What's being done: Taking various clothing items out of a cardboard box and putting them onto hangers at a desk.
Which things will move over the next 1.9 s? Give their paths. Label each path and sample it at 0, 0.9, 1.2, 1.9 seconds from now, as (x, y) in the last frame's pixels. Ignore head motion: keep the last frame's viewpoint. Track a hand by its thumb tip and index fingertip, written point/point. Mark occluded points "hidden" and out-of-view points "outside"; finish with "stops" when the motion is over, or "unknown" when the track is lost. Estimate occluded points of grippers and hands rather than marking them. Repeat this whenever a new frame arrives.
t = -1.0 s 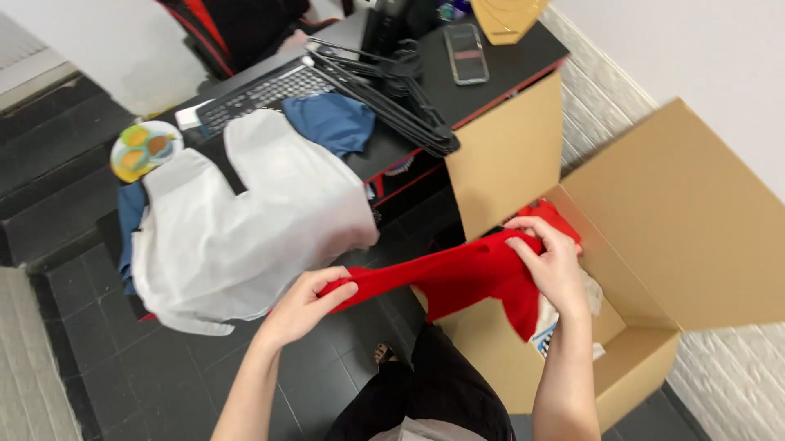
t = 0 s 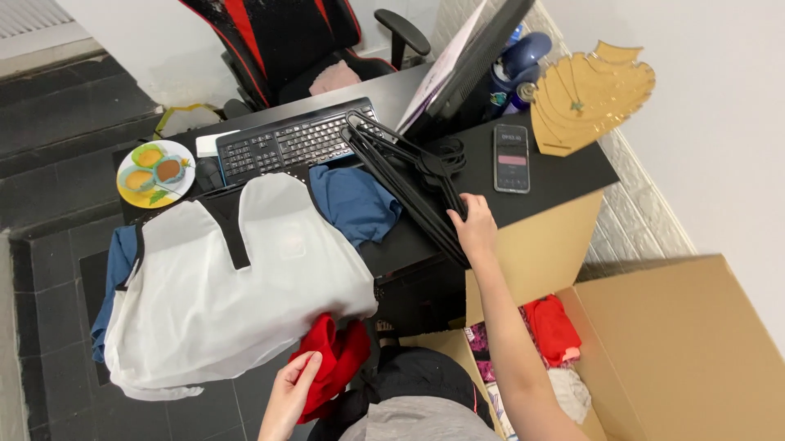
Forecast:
red garment: (331, 359) (299, 366) (217, 406) outside
black plastic hanger: (411, 172) (375, 231) (365, 324) (282, 427)
left hand: (318, 354)/(329, 367) (282, 371)/(291, 354) (195, 434)/(215, 399) outside
right hand: (451, 209)/(461, 197) (473, 236)/(465, 232) (464, 274)/(449, 268) (406, 336)/(396, 331)

